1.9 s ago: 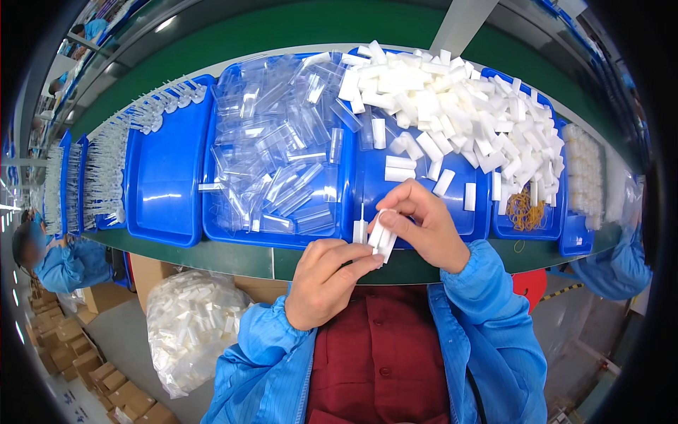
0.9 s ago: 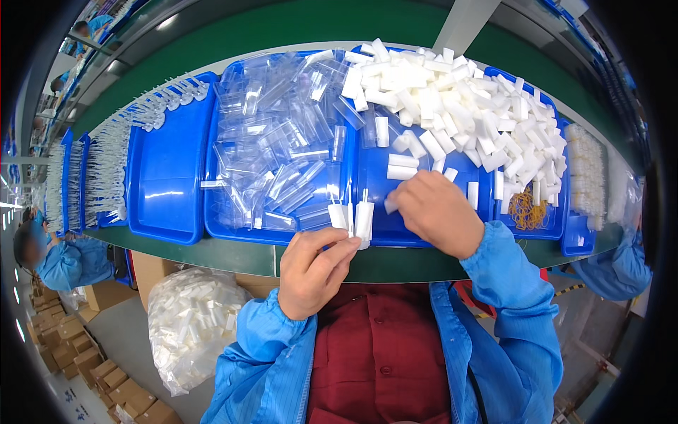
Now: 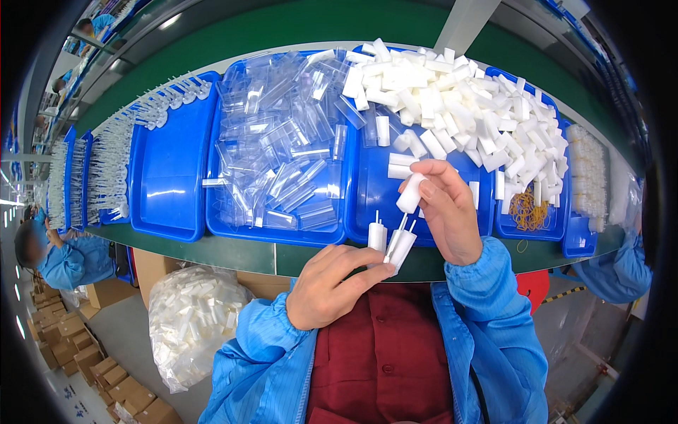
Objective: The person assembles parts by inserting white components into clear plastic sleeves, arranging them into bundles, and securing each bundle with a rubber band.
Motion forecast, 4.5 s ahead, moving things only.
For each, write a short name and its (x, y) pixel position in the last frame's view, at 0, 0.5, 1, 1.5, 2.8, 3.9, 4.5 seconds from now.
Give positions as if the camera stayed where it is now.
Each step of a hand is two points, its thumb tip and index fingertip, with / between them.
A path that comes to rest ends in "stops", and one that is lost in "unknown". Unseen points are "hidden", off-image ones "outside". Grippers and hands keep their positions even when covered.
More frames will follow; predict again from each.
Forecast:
pronged plastic holder with white foam pieces: (389, 247) (385, 245) (376, 237) (376, 234) (386, 241) (369, 243) (337, 239)
white foam piece: (411, 193) (408, 210) (380, 232) (376, 223) hidden hidden hidden
left hand: (370, 277)/(390, 265) (368, 273)/(384, 260) (361, 263)/(372, 250) (358, 255)/(358, 240) (364, 269)/(382, 254) (380, 270)/(369, 215) (349, 259)/(320, 224)
right hand: (426, 183)/(412, 166) (416, 199)/(408, 183) (392, 236)/(380, 216) (401, 250)/(392, 229) (408, 234)/(402, 220) (405, 243)/(400, 223) (358, 226)/(348, 205)

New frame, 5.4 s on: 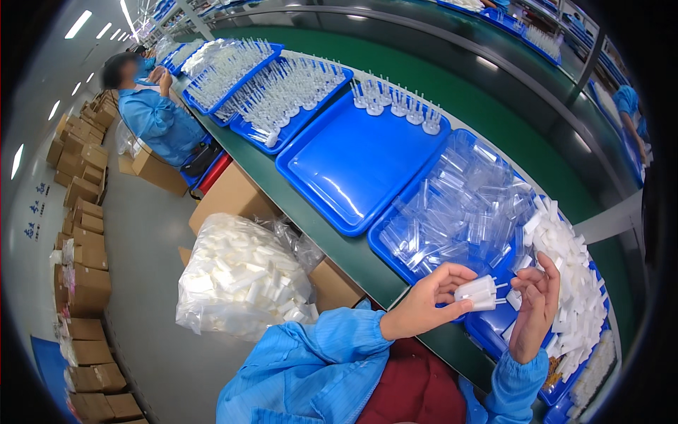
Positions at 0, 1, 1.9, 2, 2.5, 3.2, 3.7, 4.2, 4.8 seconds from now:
pronged plastic holder with white foam pieces: (478, 294) (493, 323) (488, 325) (487, 326) (487, 327) (487, 330) (488, 331) (490, 328) (497, 329)
clear plastic sleeve: (516, 286) (523, 333) (514, 330) (517, 330) (510, 333) (505, 334) (510, 334) (507, 335) (499, 335)
left hand: (469, 305)/(471, 273) (481, 337)/(497, 314) (481, 337)/(493, 319) (480, 336)/(490, 319) (481, 336)/(490, 320) (486, 332)/(491, 325) (481, 343)/(495, 331) (475, 340)/(502, 327) (474, 342)/(497, 317)
right hand: (532, 282)/(540, 254) (523, 337)/(536, 316) (515, 335)/(527, 318) (522, 332)/(533, 318) (510, 334)/(521, 327) (505, 337)/(519, 329) (508, 335)/(520, 328) (509, 336)/(519, 329) (517, 335)/(523, 327)

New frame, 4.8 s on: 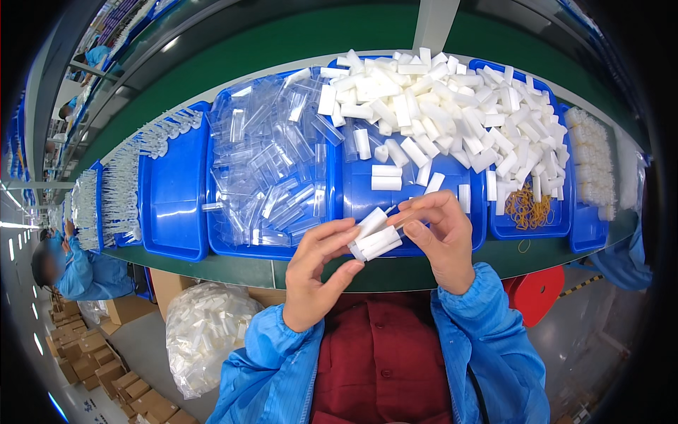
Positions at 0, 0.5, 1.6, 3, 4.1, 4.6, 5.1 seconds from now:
pronged plastic holder with white foam pieces: (374, 236) (372, 237) (273, 225) (338, 239) (350, 239) (361, 243) (340, 252)
clear plastic sleeve: hidden hidden (303, 200) (364, 233) (374, 240) (368, 254) (347, 263)
left hand: (363, 265)/(357, 228) (364, 261)/(351, 230) (279, 240)/(265, 220) (337, 253)/(331, 234) (348, 256)/(346, 237) (340, 262)/(338, 246) (343, 275)/(336, 243)
right hand: (406, 223)/(415, 205) (386, 252)/(391, 227) (331, 207)/(320, 201) (368, 234)/(365, 205) (373, 241)/(370, 225) (375, 254)/(377, 236) (363, 276)/(355, 265)

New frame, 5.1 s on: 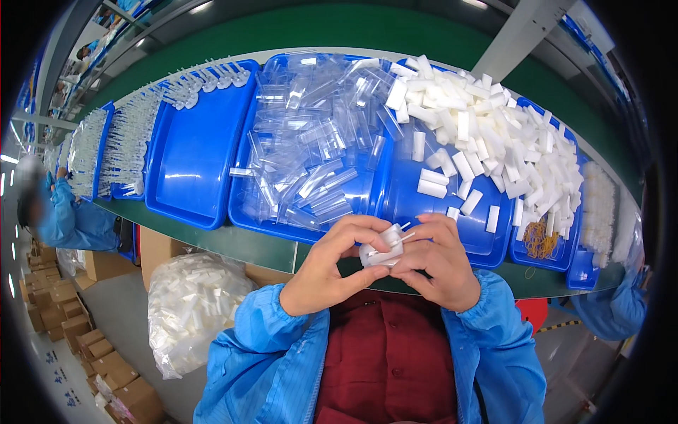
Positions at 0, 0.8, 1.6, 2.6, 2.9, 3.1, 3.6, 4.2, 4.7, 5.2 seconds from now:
pronged plastic holder with white foam pieces: (382, 246) (324, 223) (384, 236) (395, 239) (394, 241) (393, 241) (395, 243) (394, 241) (396, 244) (408, 248)
clear plastic sleeve: hidden hidden (415, 226) (427, 234) (430, 236) (429, 237) (426, 239) (425, 235) (415, 242) (415, 255)
left hand: (380, 269)/(382, 236) (328, 243)/(304, 217) (381, 252)/(378, 228) (392, 247)/(393, 230) (390, 248)/(393, 231) (391, 248)/(391, 231) (393, 253)/(397, 237) (389, 252)/(391, 229) (396, 258)/(400, 230) (390, 270)/(393, 246)
right hand: (398, 273)/(398, 261) (370, 186)/(362, 178) (412, 216)/(427, 212) (433, 221)/(444, 222) (423, 229)/(441, 224) (421, 227)/(439, 222) (419, 228)/(437, 225) (417, 228)/(436, 217) (414, 231)/(432, 222) (407, 255)/(432, 229)

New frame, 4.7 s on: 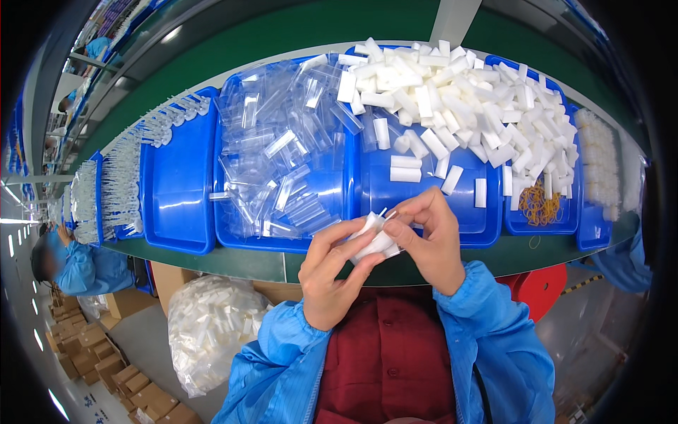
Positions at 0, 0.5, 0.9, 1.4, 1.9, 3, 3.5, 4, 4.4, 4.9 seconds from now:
pronged plastic holder with white foam pieces: (373, 241) (387, 243) (376, 251) (243, 229) (281, 229) (357, 237) (362, 234) (358, 233) (368, 236) (329, 245)
clear plastic sleeve: (393, 235) (395, 249) (384, 262) hidden hidden hidden hidden hidden hidden hidden
clear plastic sleeve: hidden hidden hidden hidden hidden (376, 235) (391, 232) (391, 225) (376, 242) (341, 250)
left hand: (377, 254)/(372, 227) (374, 267)/(369, 244) (374, 282)/(371, 250) (248, 243)/(232, 231) (284, 246)/(269, 229) (349, 246)/(349, 234) (364, 251)/(361, 238) (370, 251)/(362, 230) (360, 266)/(353, 235) (327, 262)/(314, 235)
right hand: (389, 225)/(409, 212) (387, 250)/(410, 219) (383, 275)/(387, 247) (332, 229)/(318, 220) (339, 223)/(325, 214) (385, 238)/(393, 210) (397, 236)/(405, 208) (395, 230)/(401, 205) (399, 235)/(401, 207) (344, 262)/(334, 235)

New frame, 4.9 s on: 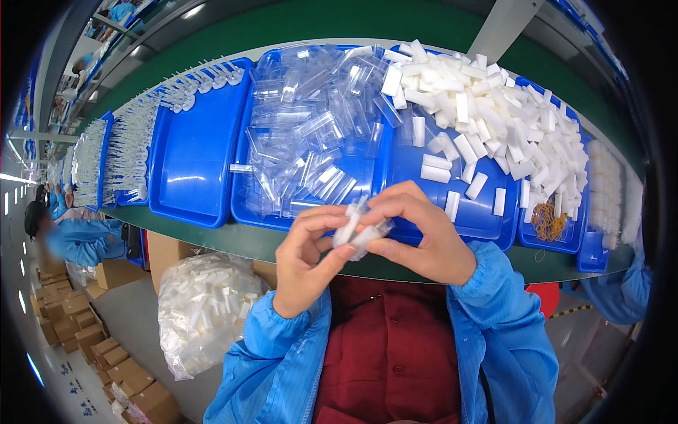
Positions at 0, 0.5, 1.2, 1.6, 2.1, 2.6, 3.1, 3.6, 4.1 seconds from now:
pronged plastic holder with white foam pieces: (359, 230) (310, 213) (364, 224) (369, 223) (384, 228) (397, 222) (388, 224) (397, 224) (396, 217)
clear plastic sleeve: hidden hidden (391, 202) (398, 205) (422, 214) (439, 196) (424, 210) stops
left hand: (352, 247)/(344, 218) (316, 235)/(295, 210) (366, 247)/(355, 226) (370, 244)/(358, 219) (389, 241)/(378, 221) (396, 236)/(388, 218) (391, 236)/(382, 217) (398, 236)/(399, 216) (394, 231)/(394, 213)
right hand: (374, 249)/(369, 219) (359, 198)/(346, 189) (400, 195)/(402, 168) (402, 209)/(407, 183) (424, 215)/(436, 189) (441, 197)/(452, 172) (421, 217)/(437, 195) (420, 215)/(438, 192) (416, 221)/(435, 199)

